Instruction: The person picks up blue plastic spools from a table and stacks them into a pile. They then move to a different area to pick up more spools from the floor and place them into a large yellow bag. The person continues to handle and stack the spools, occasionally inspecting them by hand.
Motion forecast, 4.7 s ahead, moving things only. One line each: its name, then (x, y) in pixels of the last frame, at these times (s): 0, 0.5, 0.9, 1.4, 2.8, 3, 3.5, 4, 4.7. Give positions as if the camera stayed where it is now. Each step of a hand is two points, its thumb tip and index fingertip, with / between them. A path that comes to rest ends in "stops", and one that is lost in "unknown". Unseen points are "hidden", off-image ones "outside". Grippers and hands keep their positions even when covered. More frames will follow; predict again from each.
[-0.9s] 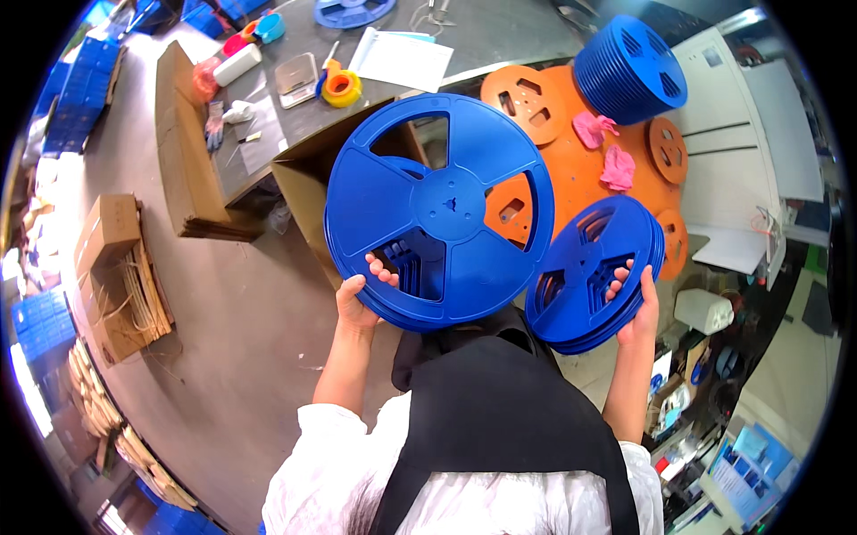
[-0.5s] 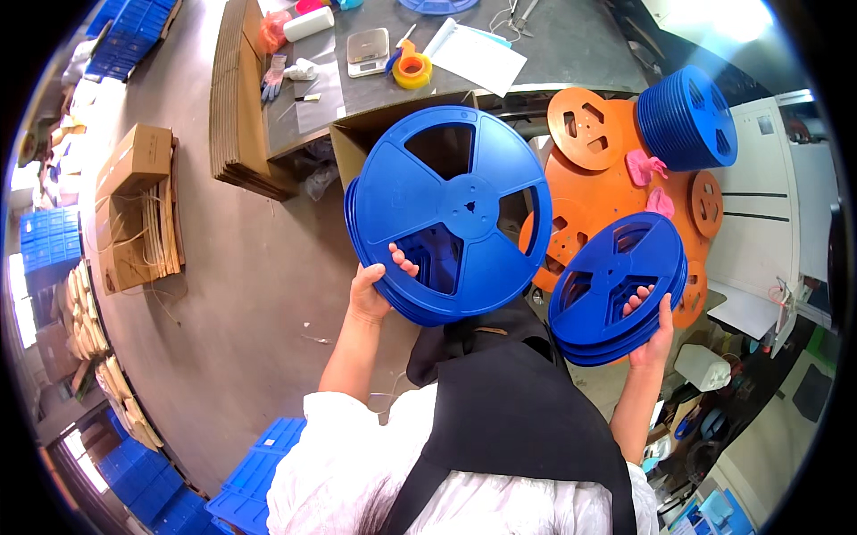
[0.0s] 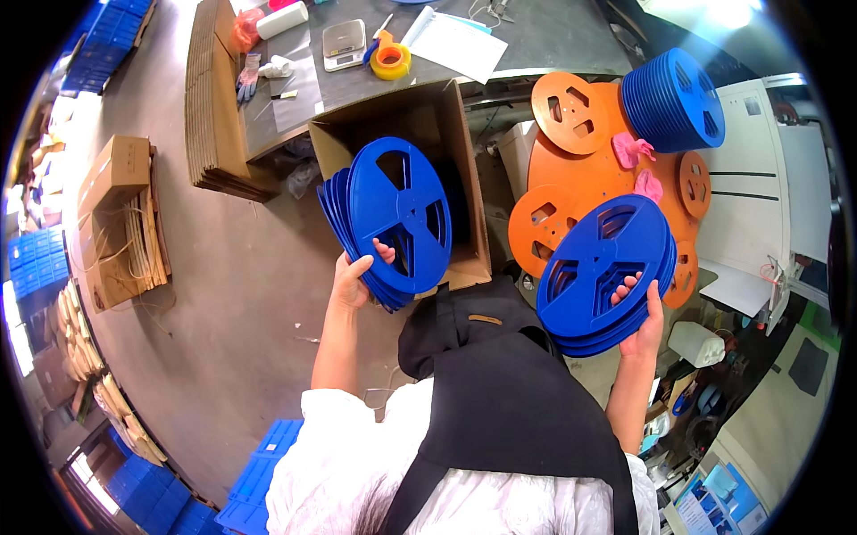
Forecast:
stack of blue plastic spools: (388, 221) (436, 207) (446, 214) (432, 218) (372, 222) (378, 224) (377, 217) stops
stack of blue plastic spools: (607, 274) (604, 274) (605, 276) (603, 274) (605, 278) (607, 282) (613, 266) (607, 240) (631, 269)
left hand: (373, 257)/(377, 240) (359, 271)/(373, 249) (350, 275)/(368, 254) (339, 276)/(359, 258) (381, 233)/(377, 226) (385, 231)/(381, 223) (392, 237)/(374, 222) (490, 217)/(494, 184) (547, 231)/(559, 208)
right hand: (658, 281)/(641, 274) (656, 280)/(640, 273) (656, 282)/(640, 275) (652, 277)/(636, 271) (650, 284)/(635, 278) (652, 290)/(637, 284) (670, 299)/(648, 280) (692, 312)/(676, 284) (660, 290)/(641, 270)

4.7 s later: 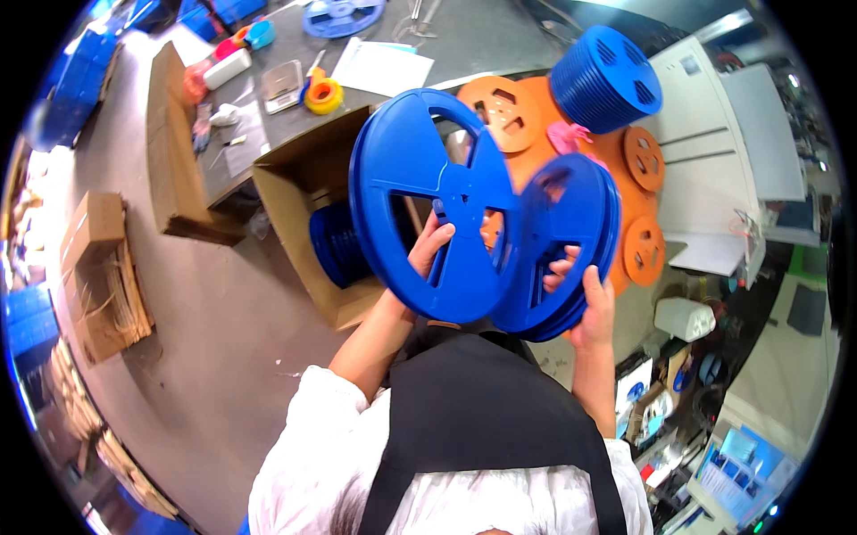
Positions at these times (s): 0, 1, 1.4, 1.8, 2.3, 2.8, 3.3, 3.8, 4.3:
stack of blue plastic spools: (560, 249) (567, 258) (571, 261) (573, 262) (569, 266) hidden hidden hidden hidden
single blue plastic spool: (439, 205) (420, 202) (439, 216) (442, 215) (436, 204) (512, 234) (564, 284) stops
left hand: (456, 227)/(472, 203) (394, 223)/(459, 204) (416, 248)/(476, 222) (413, 239)/(476, 225) (401, 222)/(471, 210) (467, 251)/(537, 257) (525, 289)/(561, 321) (538, 293)/(569, 330) (538, 279)/(572, 310)
right hand: (594, 263)/(573, 248) (628, 273)/(607, 262) stops

